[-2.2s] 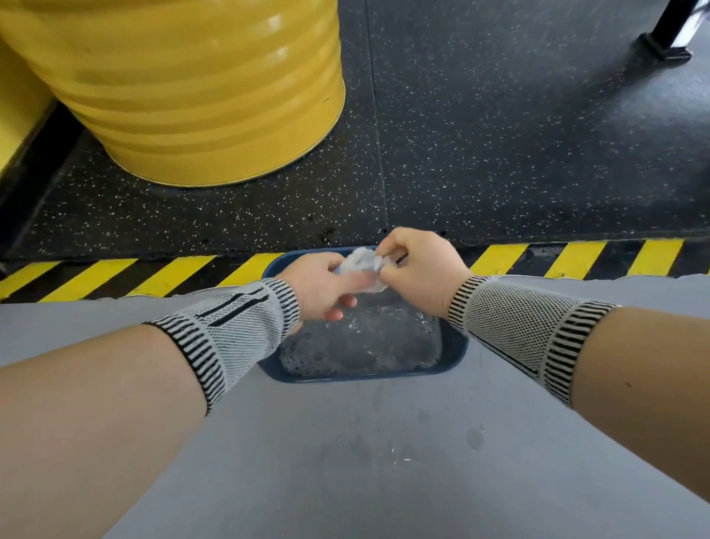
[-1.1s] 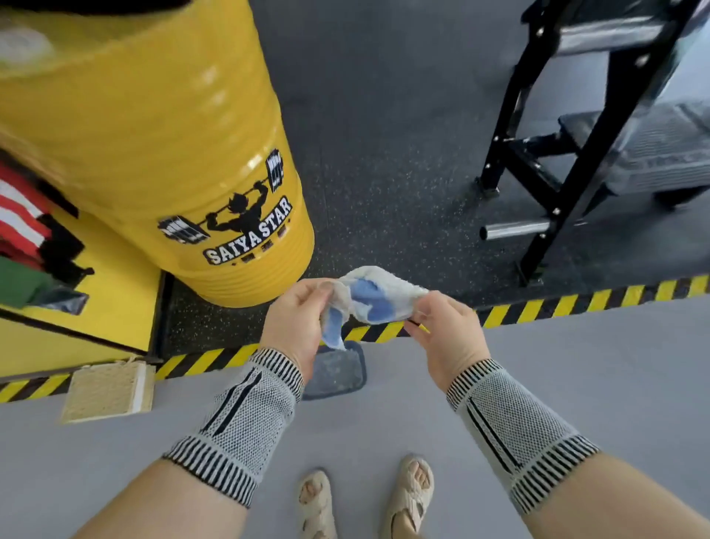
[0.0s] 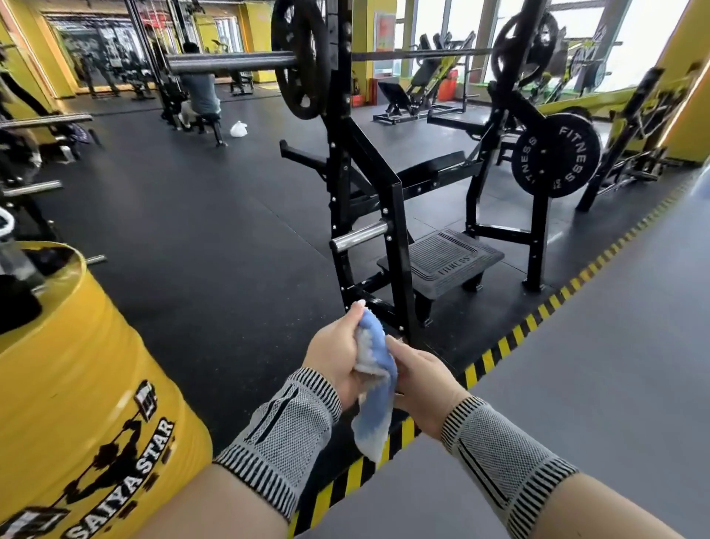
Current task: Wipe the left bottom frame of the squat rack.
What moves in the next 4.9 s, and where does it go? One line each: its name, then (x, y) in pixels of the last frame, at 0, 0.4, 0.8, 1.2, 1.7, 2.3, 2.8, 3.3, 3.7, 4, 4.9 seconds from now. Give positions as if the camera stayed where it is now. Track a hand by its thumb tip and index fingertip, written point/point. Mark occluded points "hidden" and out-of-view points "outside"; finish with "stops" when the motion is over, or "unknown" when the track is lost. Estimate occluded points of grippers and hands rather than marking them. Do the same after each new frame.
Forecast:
white and blue towel: (374, 378) (508, 315) (521, 270) (512, 229) (497, 214) (453, 220) (420, 249) (387, 299) (375, 296) (369, 294) (374, 298)
left hand: (361, 305)/(380, 324) (477, 281)/(499, 301) (499, 260)/(498, 270) (495, 229)/(501, 237) (471, 213)/(475, 224) (446, 225)/(449, 227) (422, 256)/(415, 257) (414, 301)/(400, 303) (417, 308)/(401, 310) (400, 301)/(385, 298) (395, 302)/(376, 302)
right hand: (382, 338)/(363, 359) (511, 286)/(518, 287) (529, 244)/(528, 250) (523, 211)/(515, 211) (506, 207)/(491, 201) (451, 213)/(457, 217) (418, 249)/(421, 250) (392, 297)/(386, 300) (387, 299)/(375, 301) (380, 297)/(368, 297) (381, 296)/(371, 299)

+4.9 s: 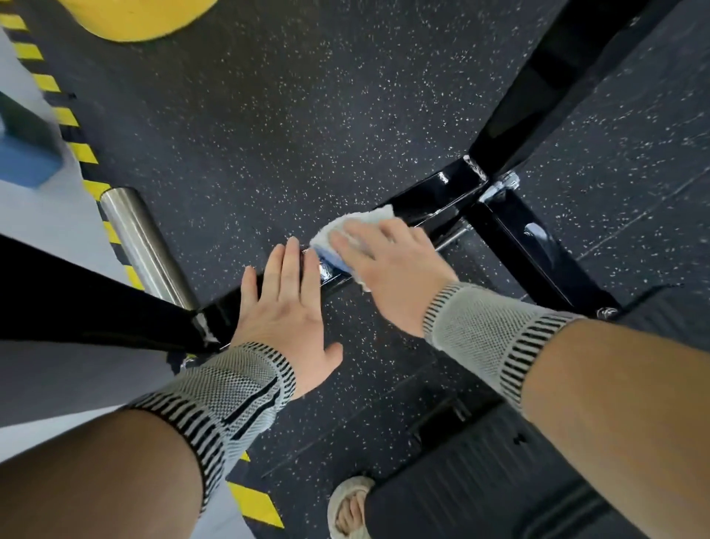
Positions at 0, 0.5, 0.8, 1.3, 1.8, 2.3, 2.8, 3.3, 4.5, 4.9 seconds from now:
white and blue towel: (349, 236) (439, 186) (441, 176) (403, 212) (398, 201) (383, 219) (301, 265) (340, 278) (358, 286) (309, 316)
left hand: (346, 332)/(303, 238) (384, 267)/(363, 196) (391, 271)/(371, 199) (390, 275)/(369, 198) (388, 278)/(368, 198) (379, 277)/(362, 195) (288, 449)/(268, 354) (282, 450)/(262, 365) (278, 315)/(314, 269) (273, 320)/(311, 272)
right hand: (379, 274)/(338, 220) (456, 229)/(451, 163) (452, 225)/(448, 160) (415, 248)/(409, 187) (412, 242)/(405, 184) (404, 255)/(381, 208) (327, 306)/(284, 264) (370, 291)/(333, 275) (346, 291)/(354, 273) (306, 315)/(311, 304)

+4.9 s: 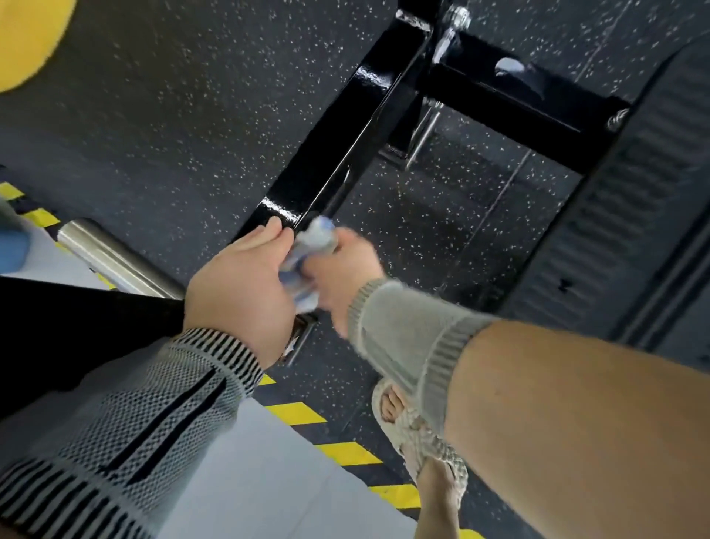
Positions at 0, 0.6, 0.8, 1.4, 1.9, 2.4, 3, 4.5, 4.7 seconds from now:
white and blue towel: (307, 261) (361, 179) (332, 220) (384, 135) (353, 189) (335, 212) (264, 295) (500, 36) (511, 41)
left hand: (266, 275)/(284, 213) (302, 165)/(323, 123) (312, 138)/(333, 105) (321, 135)/(348, 101) (324, 131)/(362, 87) (315, 129)/(359, 90) (282, 196)/(313, 145) (420, 119)/(448, 58) (421, 123)/(441, 72)
right hand: (303, 261)/(305, 250) (362, 177)/(362, 164) (346, 200)/(349, 199) (387, 133)/(391, 123) (353, 196)/(360, 187) (327, 226)/(334, 201) (266, 291)/(275, 280) (516, 58)/(513, 33) (507, 81)/(489, 41)

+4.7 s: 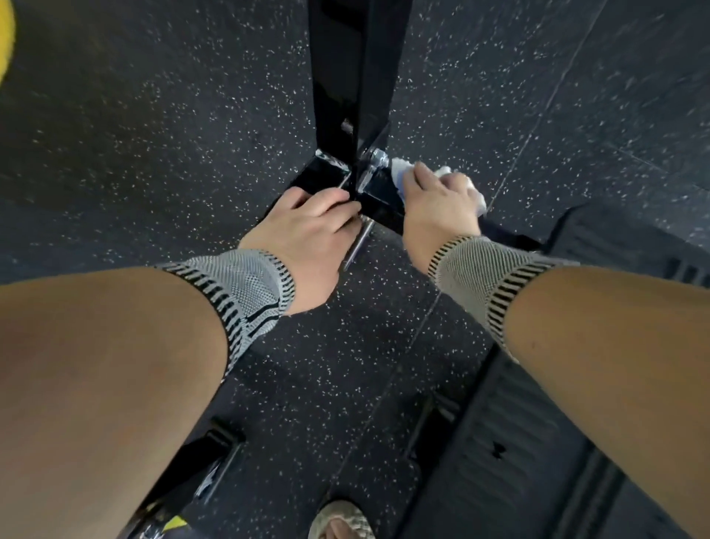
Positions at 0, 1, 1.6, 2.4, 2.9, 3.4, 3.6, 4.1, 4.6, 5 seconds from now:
white and blue towel: (427, 180) (468, 211) (407, 182) (412, 183) (430, 194) (449, 203) (397, 181) (393, 212) (402, 184) (425, 238)
right hand: (427, 215)/(408, 176) (467, 251)/(476, 218) (401, 229)/(397, 181) (394, 219)/(399, 178) (424, 222)/(424, 185) (421, 213)/(422, 208) (375, 206)/(365, 195) (399, 238)/(393, 240) (422, 188)/(430, 170) (423, 257)/(442, 239)

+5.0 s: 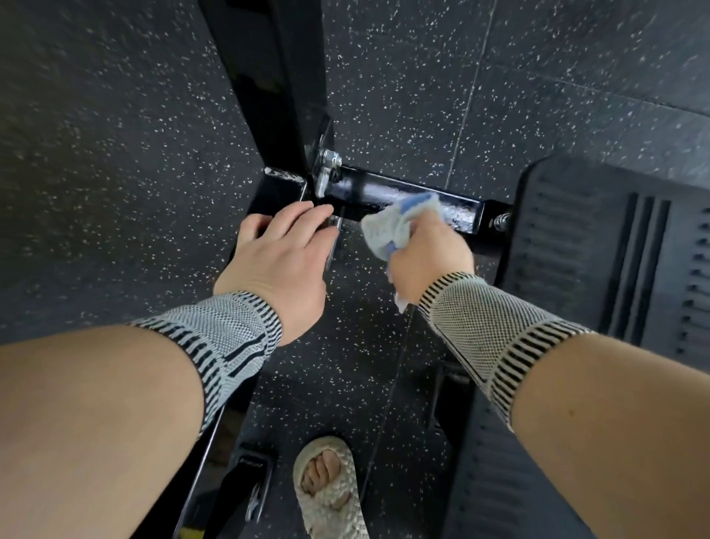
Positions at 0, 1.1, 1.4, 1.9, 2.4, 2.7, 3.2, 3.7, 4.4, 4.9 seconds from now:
white and blue towel: (397, 228) (443, 453) hidden hidden hidden hidden hidden hidden hidden hidden
left hand: (319, 265)/(336, 216) (320, 283)/(339, 430) unknown
right hand: (400, 247)/(414, 223) (555, 390)/(437, 375) unknown

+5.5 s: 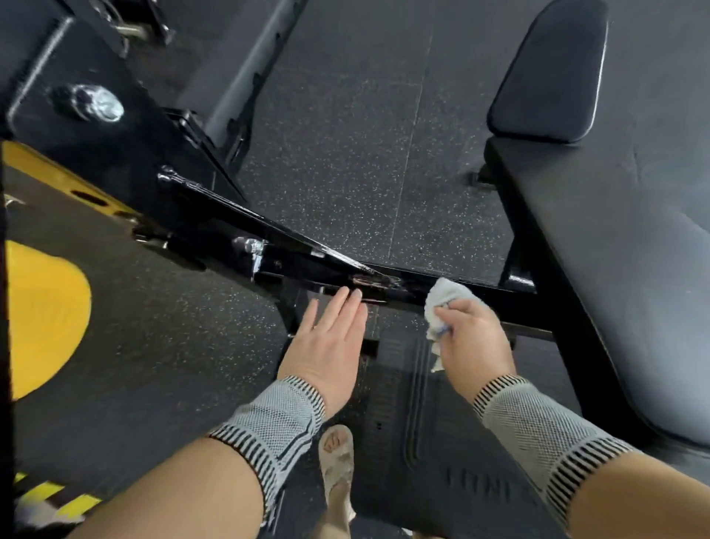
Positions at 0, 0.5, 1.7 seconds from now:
white and blue towel: (446, 311) (288, 253) (300, 293)
left hand: (341, 340)/(360, 288) (269, 330)/(260, 273) (287, 285)/(284, 284)
right hand: (445, 330)/(435, 308) (277, 270)/(278, 237) (405, 307)/(399, 307)

